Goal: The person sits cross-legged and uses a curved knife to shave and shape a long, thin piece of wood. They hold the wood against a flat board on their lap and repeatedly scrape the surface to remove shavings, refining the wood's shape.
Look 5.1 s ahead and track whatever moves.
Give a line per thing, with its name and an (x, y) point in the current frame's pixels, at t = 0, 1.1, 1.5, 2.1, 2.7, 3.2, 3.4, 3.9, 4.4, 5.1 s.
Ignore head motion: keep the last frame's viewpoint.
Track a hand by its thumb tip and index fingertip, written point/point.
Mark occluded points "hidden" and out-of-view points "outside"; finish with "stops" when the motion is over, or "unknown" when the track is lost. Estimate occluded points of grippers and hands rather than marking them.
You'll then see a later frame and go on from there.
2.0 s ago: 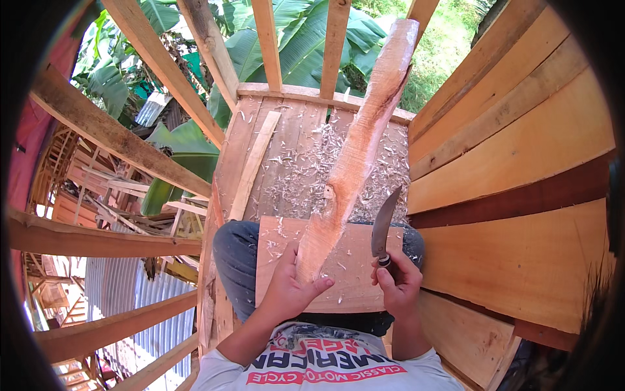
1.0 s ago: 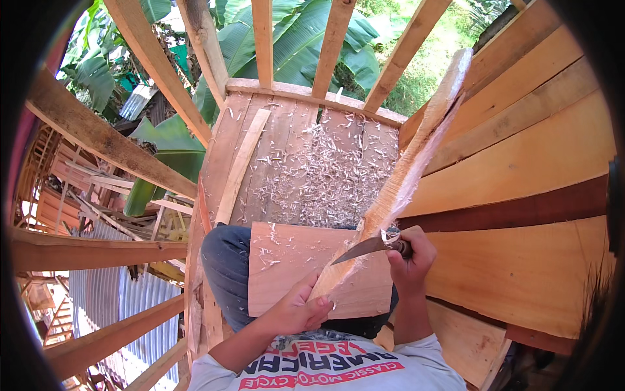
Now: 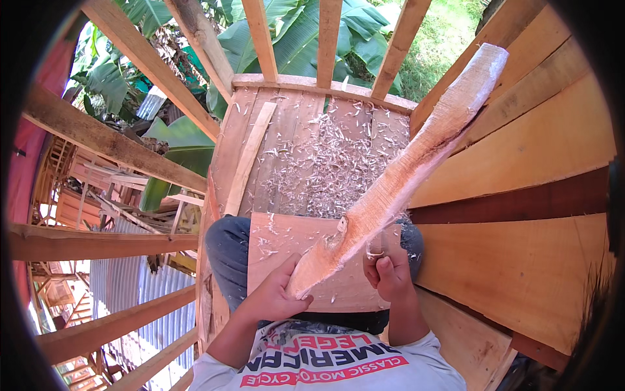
long carved piece of wood: (402, 178) (386, 176) (373, 172) (288, 120) (253, 174) (277, 194) (289, 197) (281, 226) (295, 227) (321, 245)
curved knife: (375, 248) (379, 255) (380, 248) (385, 245) (421, 243) (402, 242) (402, 242) (448, 225) (344, 267) (353, 239)
left hand: (311, 299)/(314, 257) (303, 296)/(307, 253) (311, 295)/(313, 256) (364, 260)/(360, 248) (372, 269)/(370, 236) (347, 300)/(349, 256) (308, 299)/(314, 265) (240, 229)/(238, 210) (270, 290)/(265, 270) (288, 320)/(287, 297)
right hand: (382, 261)/(371, 275) (368, 269)/(368, 280) (369, 265)/(367, 280) (358, 261)/(363, 274) (382, 275)/(397, 273) (364, 277)/(384, 275) (369, 274)/(387, 274) (428, 249)/(436, 254) (341, 277)/(350, 289) (348, 251)/(371, 252)

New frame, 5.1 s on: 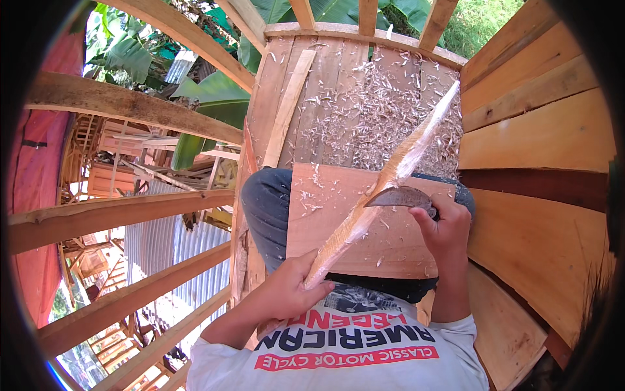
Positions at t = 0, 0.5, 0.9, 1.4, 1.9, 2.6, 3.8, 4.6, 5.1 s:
long carved piece of wood: (371, 202) (368, 196) (372, 202) (374, 198) (369, 197) (357, 203) (362, 206) (358, 208) (363, 206)
curved knife: (408, 197) (382, 226) (402, 206) (387, 223) (376, 236) (407, 206) (383, 224) (384, 226) (389, 236)
left hand: (330, 286)/(330, 259) (331, 275)/(324, 249) (333, 287)/(333, 258) (334, 292)/(334, 265) (337, 285)/(334, 256) (335, 281)/(321, 258) (344, 283)/(324, 266) (340, 286)/(323, 268) (337, 280)/(318, 261)
right hand: (403, 212)/(425, 214) (374, 241)/(402, 241) (391, 221)/(418, 224) (381, 235)/(413, 229) (371, 249)/(398, 246) (399, 221)/(422, 227) (382, 232)/(406, 229) (380, 235)/(410, 231) (384, 244)/(408, 242)

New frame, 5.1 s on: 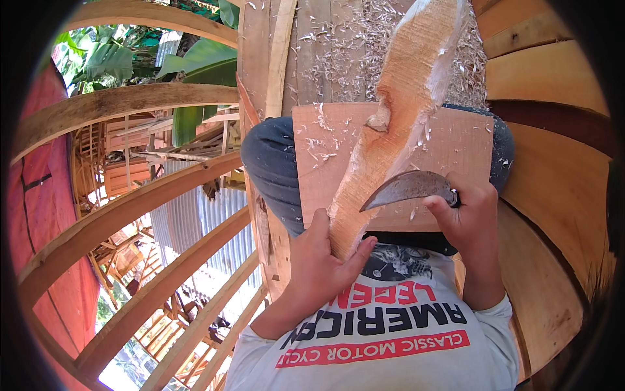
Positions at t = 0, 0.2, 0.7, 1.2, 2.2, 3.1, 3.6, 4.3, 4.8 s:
long carved piece of wood: (384, 147) (385, 145) (389, 150) (399, 164) (386, 151) (381, 141) (384, 149) (370, 139) (377, 142)
curved knife: (421, 184) (422, 179) (438, 146) (431, 187) (438, 152) (404, 178) (424, 142) (405, 155) (404, 164)
left hand: (364, 241)/(338, 220) (367, 241)/(341, 218) (366, 245)/(345, 228) (370, 259)/(365, 227) (365, 250)/(351, 221) (359, 246)/(345, 214) (360, 249)/(348, 219) (351, 236)/(328, 211) (358, 235)/(334, 216)
right hand: (416, 195)/(445, 189) (416, 193)/(448, 185) (429, 163)/(462, 167) (420, 201)/(454, 186) (434, 159)/(455, 157) (399, 190)/(432, 181) (414, 155)/(456, 153) (398, 171)/(435, 166) (400, 176)/(433, 173)

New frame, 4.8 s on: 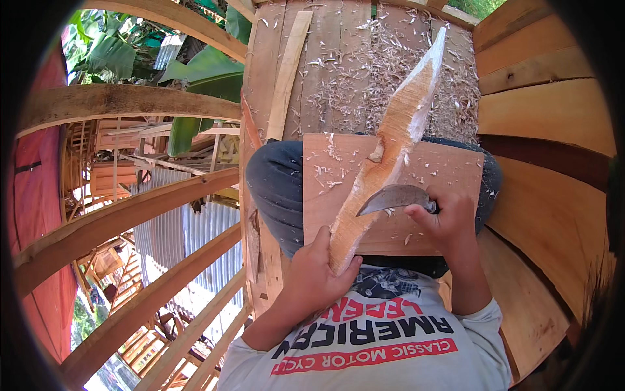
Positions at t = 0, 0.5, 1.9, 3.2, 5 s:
long carved piece of wood: (381, 173) (386, 180) (394, 186) (395, 182) (401, 155)
curved knife: (404, 195) (412, 180) (424, 183) (425, 175) (473, 147)
left hand: (358, 259)/(336, 241) (361, 270)/(345, 247) (366, 281)/(361, 242) (368, 264)/(351, 247) (373, 242)/(345, 220)
right hand: (402, 206)/(430, 204) (405, 192)/(437, 188) (415, 195)/(444, 193) (422, 185)/(449, 188) (458, 170)/(460, 180)

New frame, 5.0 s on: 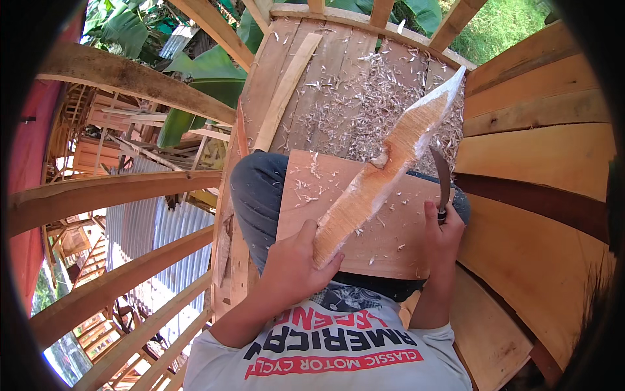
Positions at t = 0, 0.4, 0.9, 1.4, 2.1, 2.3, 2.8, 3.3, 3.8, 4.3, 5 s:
long carved piece of wood: (376, 181) (376, 177) (340, 226) (344, 231) (341, 235) (342, 235) (342, 236) (344, 237) (344, 229) (336, 231) (331, 233)
curved knife: (444, 182) (422, 201) (344, 257) (354, 249) (353, 255) (376, 230) (360, 248) (346, 263) (380, 224) (342, 249) (343, 250)
left hand: (340, 256)/(316, 233) (339, 251)/(312, 232) (311, 285)/(290, 269) (310, 290)/(289, 277) (312, 292)/(291, 278) (312, 293)/(292, 279) (313, 290)/(296, 271) (314, 290)/(298, 269) (315, 288)/(296, 275) (313, 286)/(296, 269) (307, 290)/(293, 274)
right hand: (427, 201)/(428, 211) (416, 220)/(417, 229) (351, 268)/(372, 275) (361, 255)/(388, 262) (355, 263)/(386, 266) (372, 247)/(403, 252) (361, 257)/(393, 261) (350, 271)/(384, 269) (377, 233)/(411, 231) (349, 263)/(370, 270) (358, 267)/(356, 281)

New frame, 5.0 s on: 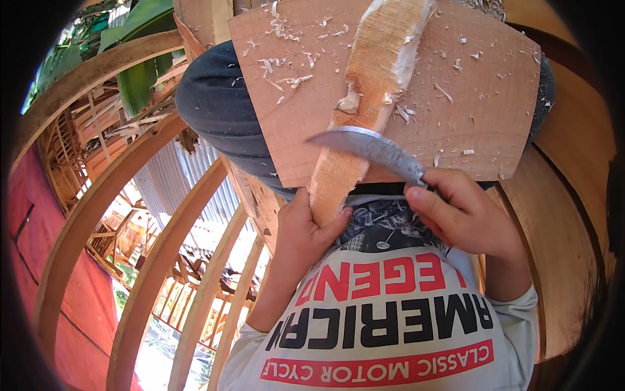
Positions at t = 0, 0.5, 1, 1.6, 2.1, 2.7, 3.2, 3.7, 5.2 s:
long carved piece of wood: (359, 117) (356, 108) (354, 111) (355, 110) (352, 111) (351, 109) (354, 117) (352, 101) (553, 46)
curved knife: (385, 152) (404, 124) (407, 125) (408, 140) (389, 142) (394, 112) (522, 58) (408, 99) hidden
left hand: (348, 211)/(324, 191) (344, 210)/(321, 191) (345, 212)/(321, 193) (347, 207)/(322, 188) (347, 204)/(322, 185) (339, 207)/(322, 187) (342, 208)/(324, 186) (341, 210)/(322, 187) (424, 205)/(376, 109)
right hand: (417, 181)/(416, 200) (430, 170)/(423, 196) (433, 179)/(433, 198) (441, 184)/(435, 187) (418, 168)/(414, 181) (410, 167)/(410, 186) (473, 120)/(462, 130) (424, 162)/(423, 160) (543, 83)/(562, 92)

